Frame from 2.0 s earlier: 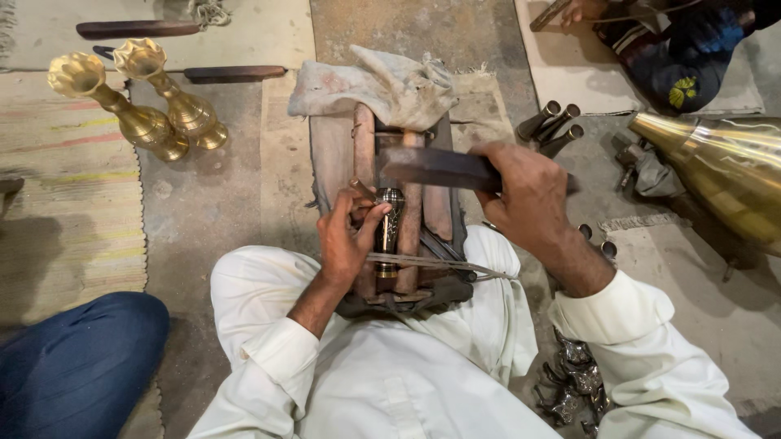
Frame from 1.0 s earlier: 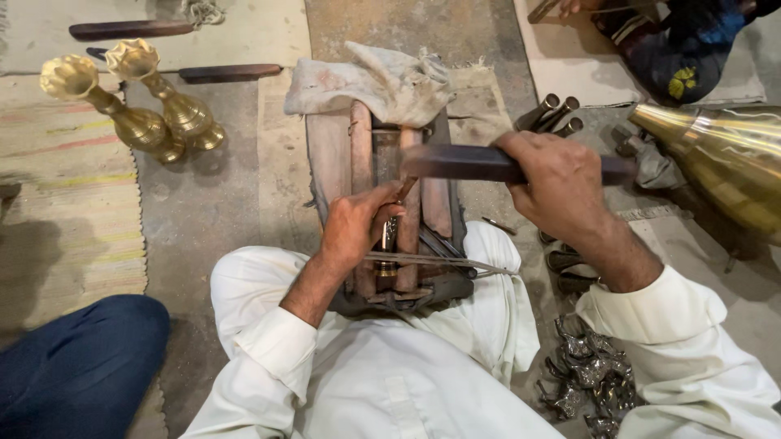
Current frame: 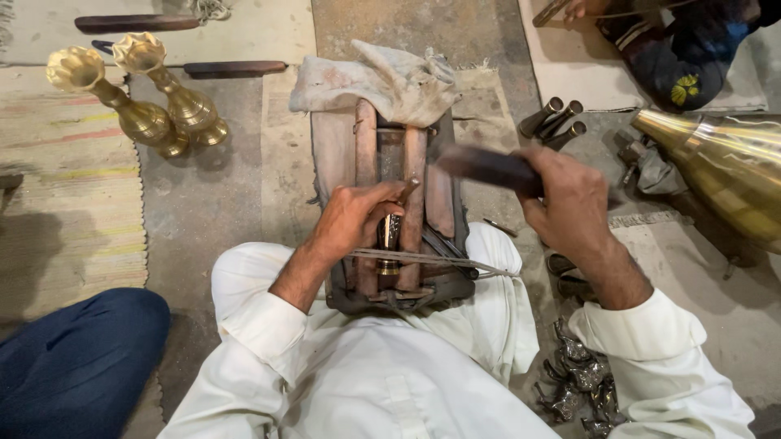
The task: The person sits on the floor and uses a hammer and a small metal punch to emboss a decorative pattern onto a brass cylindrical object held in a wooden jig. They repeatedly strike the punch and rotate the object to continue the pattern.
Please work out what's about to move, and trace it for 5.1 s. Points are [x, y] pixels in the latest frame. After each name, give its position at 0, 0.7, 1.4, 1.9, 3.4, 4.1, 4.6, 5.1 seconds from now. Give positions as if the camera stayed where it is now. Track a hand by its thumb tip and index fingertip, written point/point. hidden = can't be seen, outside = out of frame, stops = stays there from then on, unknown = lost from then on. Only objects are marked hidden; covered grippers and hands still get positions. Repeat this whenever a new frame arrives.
dark wooden striking stick: [525, 177] [528, 159] [503, 131] [521, 142] [510, 116] [407, 183] [429, 183] [501, 151]
small metal punch: [405, 195] [370, 186] [377, 182] [393, 182] [372, 179] [329, 193] [344, 189] [391, 181]
left hand: [399, 210]/[404, 185] [382, 193]/[374, 180] [388, 198]/[377, 179] [395, 199]/[389, 174] [382, 199]/[377, 183] [351, 205]/[341, 191] [364, 208]/[356, 189] [395, 203]/[387, 185]
right hand: [523, 186]/[517, 153] [510, 166]/[492, 143] [486, 130]/[464, 120] [509, 147]/[489, 127] [483, 122]/[465, 109] [376, 203]/[401, 176] [413, 209]/[415, 192] [481, 173]/[491, 149]

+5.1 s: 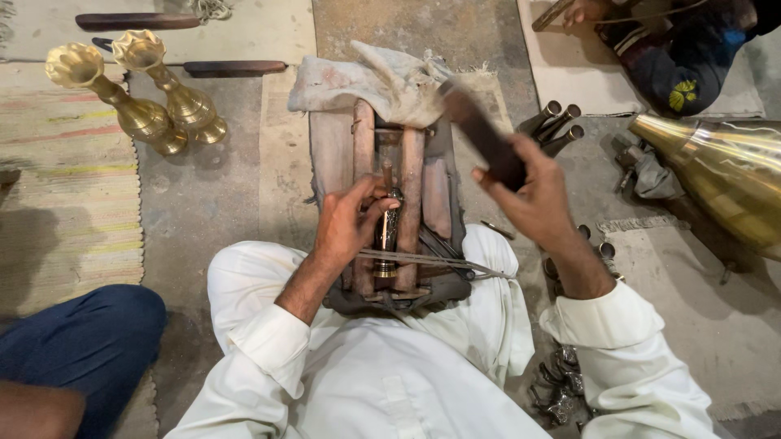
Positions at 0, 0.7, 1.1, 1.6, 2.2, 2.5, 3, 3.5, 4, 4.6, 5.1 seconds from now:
dark wooden striking stick: [498, 152] [473, 152] [402, 197] [444, 189] [500, 167] [486, 169] [507, 226] [488, 270] [486, 269] [487, 271] [504, 258]
small metal punch: [388, 182] [373, 179] [313, 215] [332, 199] [370, 198] [351, 202] [321, 208] [345, 192] [389, 187] [329, 189] [402, 193]
left hand: [392, 203]/[385, 185] [385, 202]/[375, 189] [334, 232]/[325, 217] [353, 218]/[346, 200] [387, 204]/[372, 198] [391, 208]/[373, 206] [346, 219]/[332, 206] [354, 209]/[351, 195] [401, 216]/[382, 182] [344, 202]/[334, 180] [401, 214]/[401, 182]
right hand: [478, 175]/[488, 150] [462, 172]/[471, 137] [375, 210]/[398, 191] [424, 203]/[417, 188] [473, 178]/[481, 144] [466, 167]/[445, 139] [485, 228]/[490, 218] [472, 256]/[475, 267] [470, 255]/[473, 265] [471, 257]/[473, 267] [486, 269]/[486, 247]

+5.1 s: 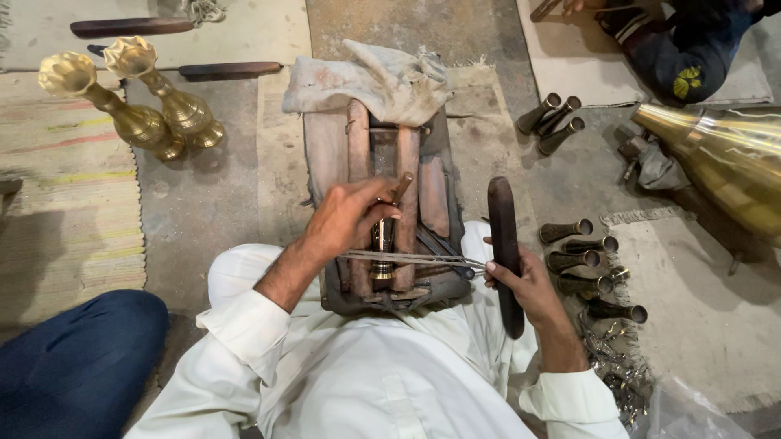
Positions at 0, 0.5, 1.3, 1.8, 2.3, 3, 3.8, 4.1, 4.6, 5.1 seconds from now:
dark wooden striking stick: [505, 255] [514, 219] [508, 214] [476, 262] [474, 220] [530, 187] [525, 205] [502, 191] [508, 189] [514, 197]
small metal punch: [399, 193] [401, 198] [374, 196] [338, 196] [369, 201] [402, 196] [386, 193] [377, 197] [395, 200] [416, 199]
left hand: [399, 213]/[398, 182] [395, 214]/[401, 190] [379, 209]/[375, 195] [358, 217]/[349, 192] [387, 213]/[370, 204] [403, 214]/[400, 190] [391, 210]/[383, 185] [389, 215]/[375, 199] [395, 214]/[390, 191] [407, 215]/[408, 196]
right hand: [487, 266]/[486, 244] [517, 239]/[510, 195] [501, 228]/[502, 189] [467, 265]/[459, 247] [464, 239]/[473, 207] [516, 198]/[532, 167] [516, 222]/[501, 180] [501, 201]/[497, 163] [508, 200]/[504, 161] [519, 215]/[515, 173]

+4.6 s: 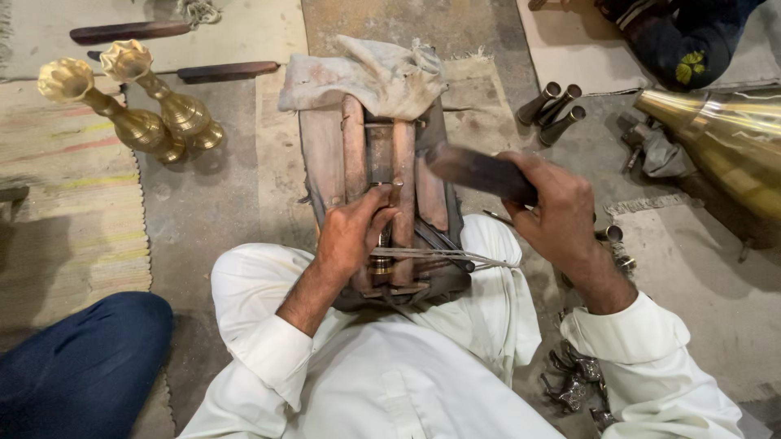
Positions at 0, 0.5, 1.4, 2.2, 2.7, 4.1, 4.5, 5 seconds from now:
dark wooden striking stick: [506, 180] [514, 188] [516, 221] [512, 200] [492, 154] [461, 154] [393, 188] [433, 166]
small metal punch: [394, 195] [415, 194] [432, 202] [416, 193] [387, 190] [350, 200] [321, 204] [349, 185]
left hand: [395, 209]/[389, 187] [407, 210]/[407, 190] [412, 220]/[419, 201] [405, 213]/[409, 189] [393, 208]/[383, 196] [372, 208]/[355, 202] [344, 219]/[330, 201] [375, 197]/[361, 184]
right hand: [507, 191]/[502, 152] [520, 206]/[514, 164] [498, 235]/[513, 209] [517, 219]/[513, 179] [490, 171]/[469, 133] [462, 172]/[461, 135] [371, 206]/[391, 179] [424, 193]/[430, 171]

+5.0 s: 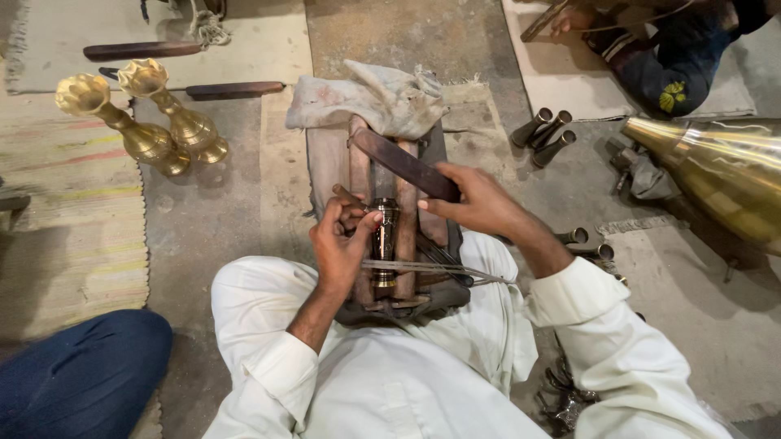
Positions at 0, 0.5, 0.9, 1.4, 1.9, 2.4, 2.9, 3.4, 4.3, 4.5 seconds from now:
dark wooden striking stick: [433, 183] [470, 168] [491, 157] [523, 182] [528, 193] [526, 211] [527, 206] [490, 153] [464, 133] [424, 124]
small metal punch: [351, 200] [370, 209] [378, 199] [402, 194] [409, 197] [412, 205] [408, 207] [372, 194] [362, 202] [359, 204]
left hand: [376, 212]/[362, 199] [387, 216]/[371, 207] [393, 214]/[376, 207] [403, 214]/[395, 194] [403, 217]/[396, 203] [401, 223]/[411, 198] [388, 227]/[404, 201] [384, 212]/[376, 196] [381, 216]/[366, 207] [381, 218]/[366, 207]
right hand: [424, 209]/[430, 188] [461, 168]/[439, 148] [488, 170]/[465, 140] [518, 198]/[504, 168] [519, 203]/[511, 164] [522, 223]/[517, 189] [522, 216]/[510, 182] [473, 150]/[446, 134] [434, 148]/[403, 128] [430, 134]/[401, 105]

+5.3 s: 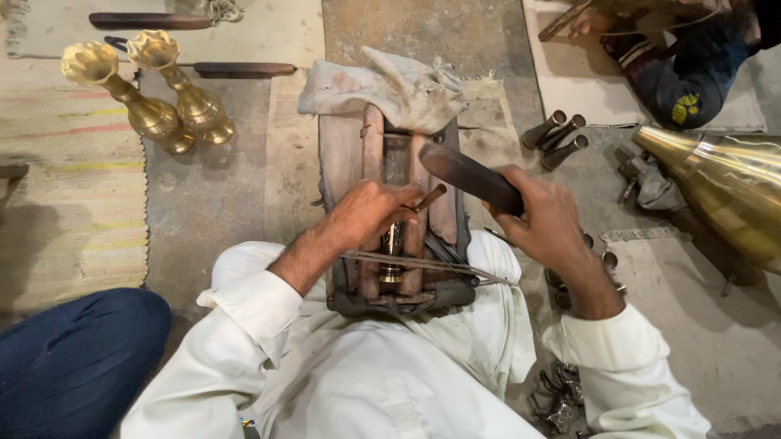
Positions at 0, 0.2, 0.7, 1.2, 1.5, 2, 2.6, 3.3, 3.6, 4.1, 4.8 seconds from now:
dark wooden striking stick: [500, 193] [540, 206] [511, 239] [489, 259] [507, 251] [521, 243] [498, 206] [520, 196] [522, 203] [519, 220] [522, 255]
small metal punch: [426, 201] [432, 204] [402, 179] [439, 209] [441, 215] [438, 211] [379, 197] [407, 202] [418, 197] [430, 208] [434, 209]
left hand: [416, 220]/[420, 198] [415, 219]/[425, 200] [407, 204]/[400, 179] [414, 221]/[432, 205] [416, 223]/[435, 209] [417, 225]/[433, 206] [394, 212]/[383, 197] [407, 214]/[403, 193] [410, 214]/[408, 195] [415, 223]/[425, 203] [415, 224]/[428, 207]
right hand: [496, 207]/[494, 175] [514, 210]/[531, 192] [487, 253]/[496, 233] [468, 273]/[479, 256] [504, 263]/[521, 236] [509, 259]/[523, 223] [497, 215]/[505, 185] [514, 206]/[506, 170] [521, 216]/[514, 179] [518, 234]/[517, 199] [509, 262]/[517, 238]

